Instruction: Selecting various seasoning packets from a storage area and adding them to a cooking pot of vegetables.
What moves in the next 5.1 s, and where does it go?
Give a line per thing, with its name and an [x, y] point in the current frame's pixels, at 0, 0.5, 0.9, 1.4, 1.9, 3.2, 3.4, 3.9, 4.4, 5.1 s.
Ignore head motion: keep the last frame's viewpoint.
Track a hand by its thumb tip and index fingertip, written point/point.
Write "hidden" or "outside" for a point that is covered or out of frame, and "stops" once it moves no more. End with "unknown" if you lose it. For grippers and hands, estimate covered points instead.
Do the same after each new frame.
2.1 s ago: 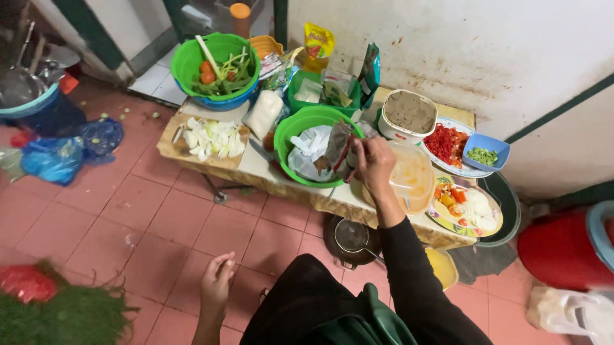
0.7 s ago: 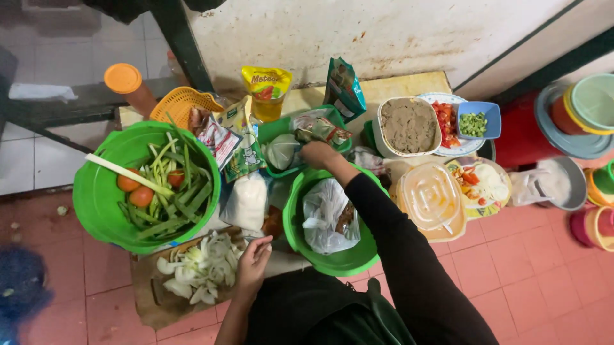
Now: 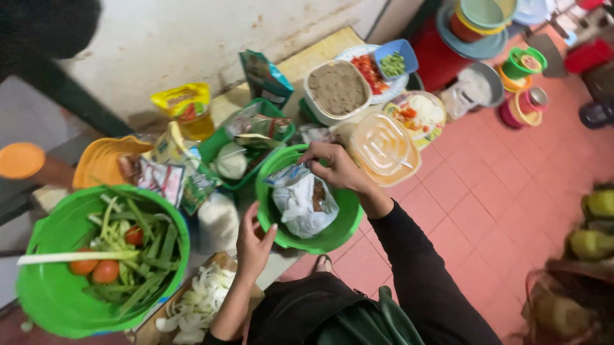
small blue and clear packet of white powder: [287, 175] [459, 243] [548, 283] outside outside outside outside outside outside outside
left hand: [274, 224]/[258, 204] [444, 259]/[446, 241] [487, 263]/[482, 259] [540, 193]/[539, 187] [612, 226]/[612, 223] outside outside outside outside outside
right hand: [312, 166]/[302, 163] [466, 260]/[467, 231] [548, 280]/[539, 277] outside outside outside outside outside outside outside

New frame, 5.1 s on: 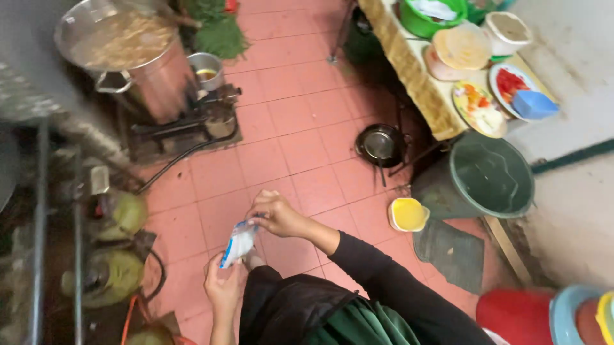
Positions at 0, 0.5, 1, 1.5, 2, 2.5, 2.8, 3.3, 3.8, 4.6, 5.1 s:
small blue and clear packet of white powder: [239, 243] [338, 95] [404, 48] outside hidden hidden hidden hidden hidden hidden hidden
yellow and green seasoning pouch: hidden hidden hidden outside outside outside outside [422, 83] [333, 157] [232, 305] outside
left hand: [237, 262]/[223, 253] [261, 118]/[266, 113] [344, 52]/[346, 44] [367, 6]/[367, 12] outside outside outside [409, 52]/[422, 63] [369, 134]/[382, 154] outside outside
right hand: [250, 225]/[248, 219] [344, 97]/[346, 96] [411, 47]/[413, 47] outside outside outside outside [398, 62]/[401, 70] [304, 130]/[304, 133] [190, 287]/[197, 292] outside

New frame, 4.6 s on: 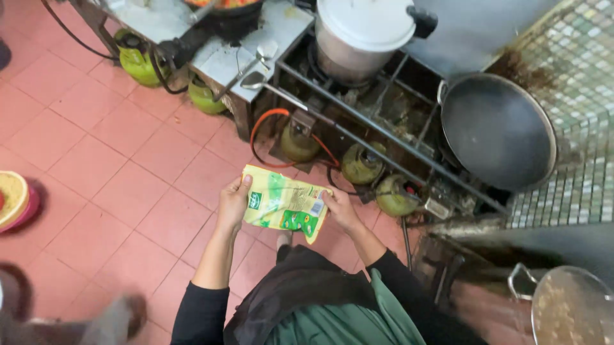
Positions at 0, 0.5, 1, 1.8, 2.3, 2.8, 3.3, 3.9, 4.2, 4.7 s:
yellow and green seasoning pouch: [284, 203] outside outside outside outside [300, 59] [357, 209] outside outside outside
left hand: [249, 176]/[259, 180] [201, 116]/[212, 117] [143, 23]/[157, 32] [170, 23]/[179, 29] [186, 15]/[193, 19] [265, 46]/[272, 44] [341, 198]/[364, 177] outside outside outside
right hand: [323, 192]/[315, 193] outside outside outside outside [311, 72]/[304, 75] [343, 252]/[343, 245] outside outside outside

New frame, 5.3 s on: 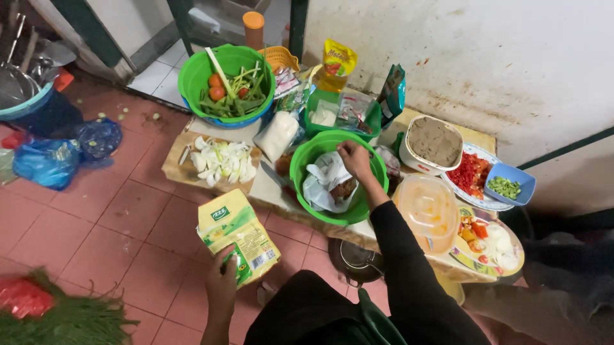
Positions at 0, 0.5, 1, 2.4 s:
clear seasoning packet with red print: [355, 108] [353, 106] [300, 93] outside
yellow and green seasoning pouch: [237, 236] [247, 194] [216, 177] outside
left hand: [234, 259]/[236, 249] [249, 212]/[247, 204] [247, 195]/[222, 187] outside
right hand: [338, 148]/[339, 147] [357, 95]/[359, 89] [317, 81]/[322, 81] outside

